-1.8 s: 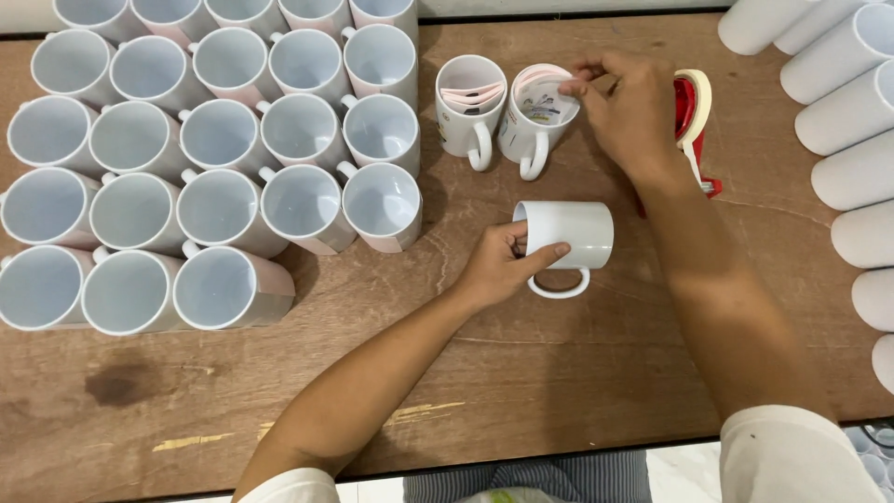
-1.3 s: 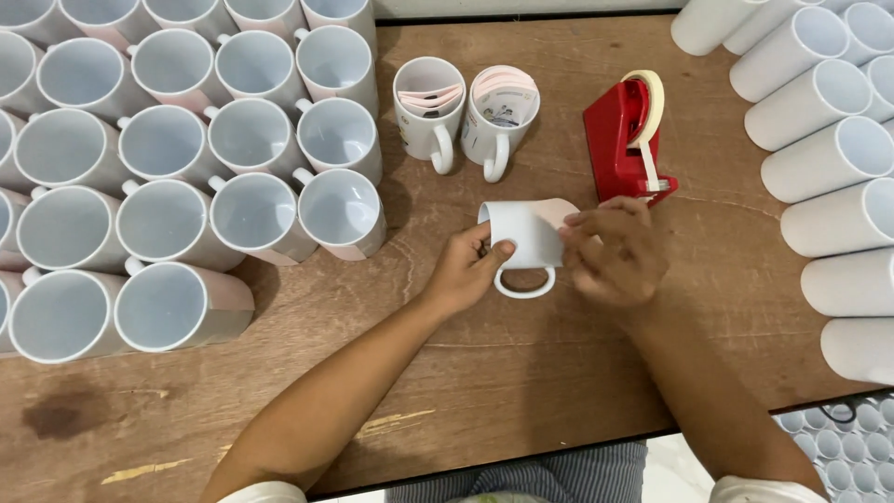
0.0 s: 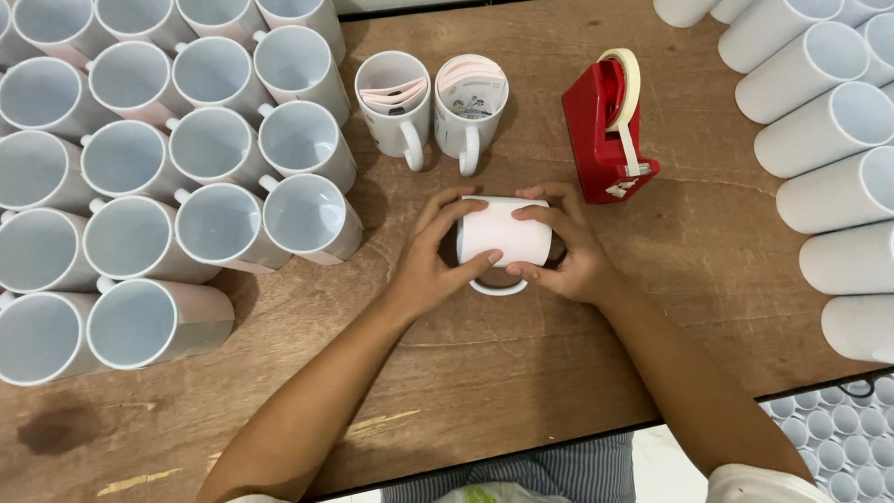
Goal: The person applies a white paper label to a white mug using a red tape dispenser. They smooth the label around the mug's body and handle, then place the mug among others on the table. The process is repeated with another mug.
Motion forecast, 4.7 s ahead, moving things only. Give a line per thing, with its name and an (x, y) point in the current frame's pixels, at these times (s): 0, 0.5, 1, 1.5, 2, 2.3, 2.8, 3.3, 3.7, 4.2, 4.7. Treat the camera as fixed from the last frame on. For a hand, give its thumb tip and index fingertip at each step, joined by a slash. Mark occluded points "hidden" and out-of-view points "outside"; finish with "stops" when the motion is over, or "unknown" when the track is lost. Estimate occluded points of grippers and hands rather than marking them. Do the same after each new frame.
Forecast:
left hand: (501, 251)/(485, 201) (500, 268)/(483, 208) stops
right hand: (509, 267)/(516, 216) (521, 262)/(517, 219) (524, 262)/(518, 219) (524, 262)/(519, 220) (523, 264)/(518, 220) (523, 263)/(519, 218) (524, 262)/(519, 218) (525, 262)/(521, 211) (523, 264)/(518, 210) (634, 155)/(651, 148) (649, 148)/(629, 158)

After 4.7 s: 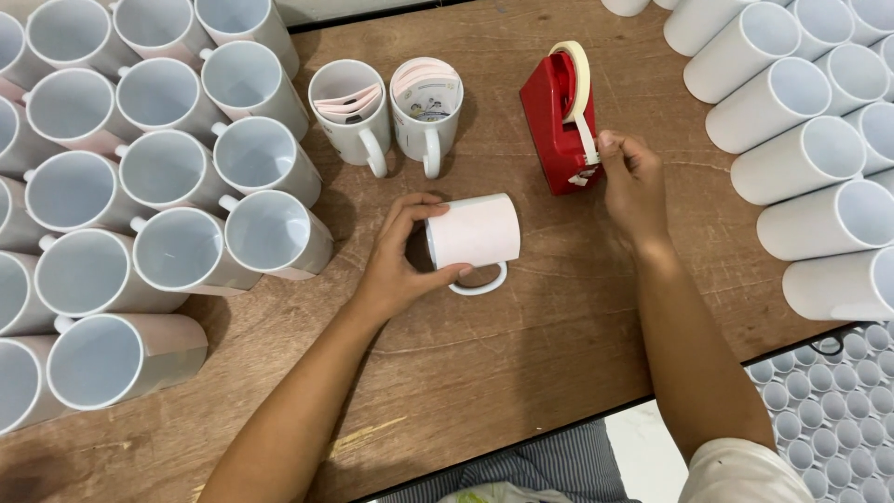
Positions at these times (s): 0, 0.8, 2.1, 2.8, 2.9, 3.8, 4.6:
small piece of cream tape: hidden hidden (599, 167) (621, 158) (626, 156) (469, 197) (465, 199)
right hand: (603, 136)/(587, 148) (602, 147)/(601, 153) (601, 173)/(603, 165) (624, 151)/(626, 157) (632, 149)/(634, 154) (470, 200)/(473, 194) (468, 207)/(467, 200)

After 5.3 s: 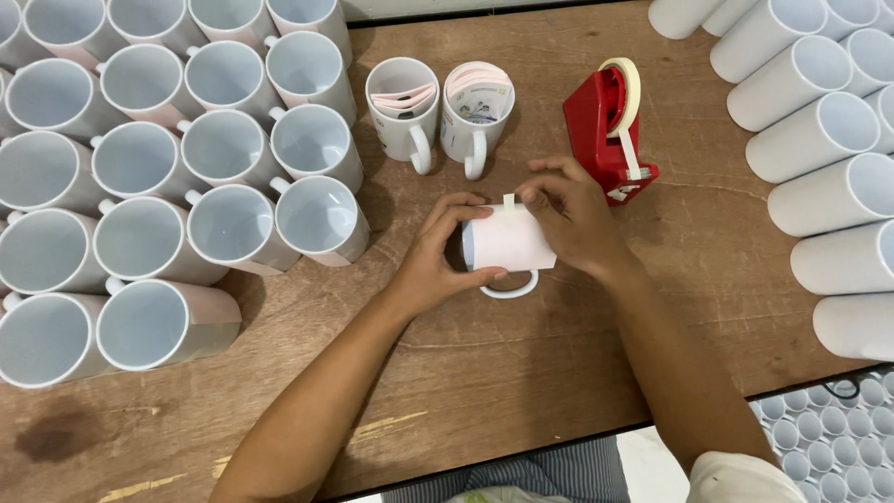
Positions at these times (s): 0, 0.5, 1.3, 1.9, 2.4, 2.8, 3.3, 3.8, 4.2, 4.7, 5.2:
right hand: (522, 185)/(518, 197) (545, 207)/(504, 204) (488, 257)/(500, 200) (470, 270)/(507, 201) (472, 273)/(504, 202) (471, 274)/(499, 187) (480, 274)/(510, 213) (478, 259)/(520, 210) (481, 254)/(519, 212) (482, 255)/(525, 217) (636, 181)/(655, 173)

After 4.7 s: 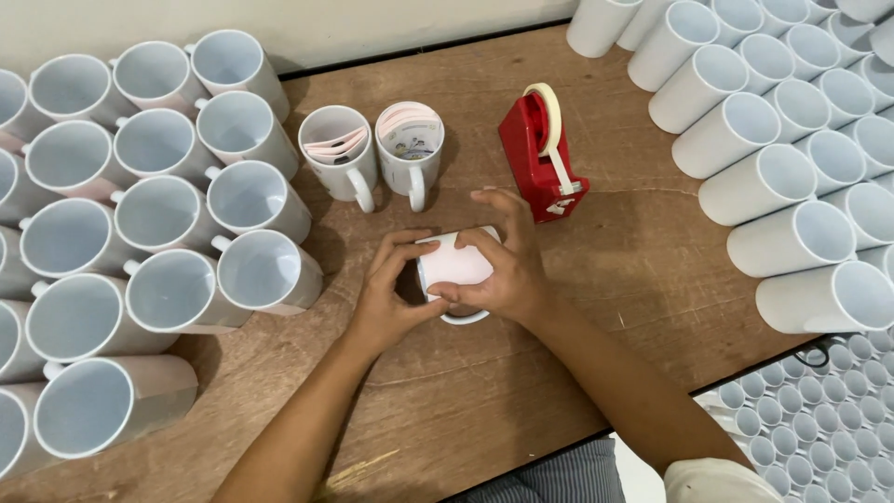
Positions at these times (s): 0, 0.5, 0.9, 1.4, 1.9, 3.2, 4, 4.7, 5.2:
small piece of cream tape: hidden hidden hidden hidden (570, 194) (476, 298) (474, 295) (476, 287) (473, 287)
right hand: (427, 287)/(463, 245) (557, 200)/(577, 190) (570, 168)/(573, 180) (574, 177)/(574, 182) (569, 204)/(573, 200) (478, 311)/(502, 260) (474, 290)/(514, 262) (474, 286)/(525, 245) (476, 292)/(519, 241)

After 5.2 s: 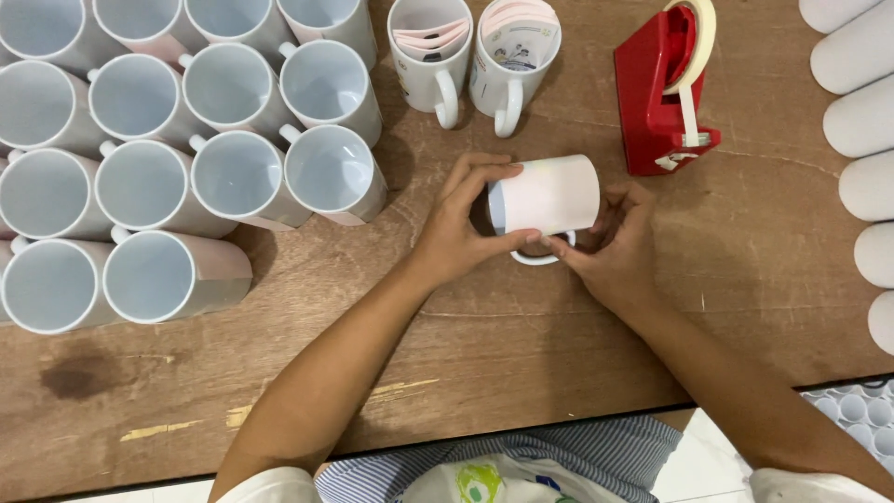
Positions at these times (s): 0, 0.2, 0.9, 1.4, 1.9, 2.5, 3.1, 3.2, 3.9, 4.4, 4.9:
small piece of cream tape: (546, 233) (546, 230) (546, 218) (547, 217) (545, 219) (541, 218) (542, 217) (541, 215) (541, 219) (544, 221) hidden
left hand: (536, 237)/(519, 169) (536, 231)/(518, 163) (526, 206)/(502, 155) (541, 226)/(535, 166) (532, 230)/(530, 168) (529, 230)/(529, 171) (522, 233)/(529, 175) (533, 233)/(527, 173) (524, 223)/(527, 177) (527, 225)/(533, 175) (529, 229)/(533, 180)
right hand: (549, 239)/(613, 191) (549, 242)/(609, 178) (545, 218)/(596, 145) (555, 220)/(597, 154) (556, 223)/(597, 155) (545, 229)/(592, 160) (542, 226)/(591, 161) (544, 231)/(590, 163) (554, 224)/(589, 169) (558, 219)/(592, 167) (546, 221)/(590, 172)

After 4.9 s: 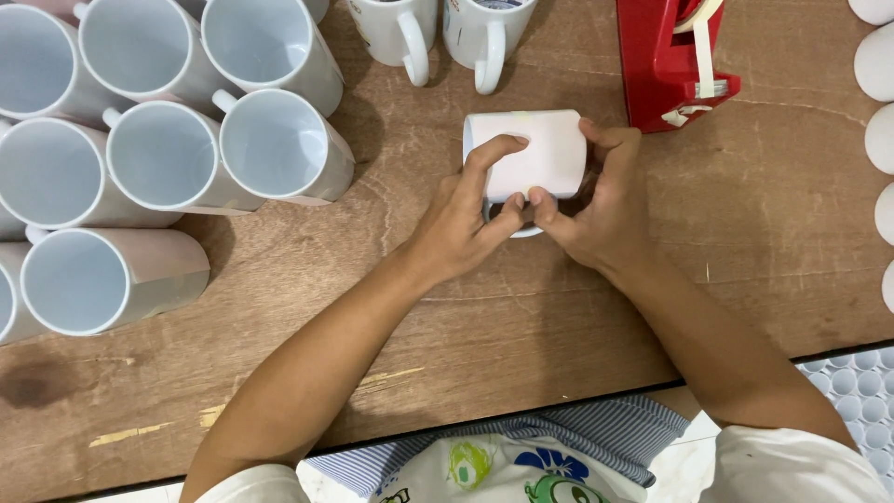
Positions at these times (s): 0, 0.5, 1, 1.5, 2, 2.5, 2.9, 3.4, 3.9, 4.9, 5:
white ceramic mug: (524, 156) (526, 160) (528, 161) (528, 164) (528, 160) (527, 159) (528, 158) (528, 155) (510, 169) (529, 164) (529, 163)
pale pinkish-white paper label: (529, 156) (533, 160) (534, 161) (535, 163) (534, 160) (533, 159) (534, 158) (533, 155) (510, 150) (530, 125) (530, 122)
small piece of cream tape: hidden hidden hidden hidden hidden hidden hidden (530, 193) (510, 181) (531, 134) (531, 131)
left hand: (517, 202)/(520, 146) (518, 204)/(526, 151) (521, 205)/(533, 148) (523, 212)/(540, 160) (520, 193)/(524, 130) (517, 207)/(523, 129) (515, 209)/(525, 135) (514, 205)/(525, 138) (495, 191)/(454, 100) (515, 206)/(491, 103) (513, 200)/(493, 108)
right hand: (536, 193)/(587, 133) (559, 174)/(591, 138) (536, 198)/(593, 139) (566, 160)/(598, 133) (537, 194)/(589, 136) (535, 208)/(578, 128) (534, 206)/(577, 126) (544, 204)/(580, 123) (532, 253)/(591, 101) (534, 206)/(593, 81) (537, 199)/(593, 81)

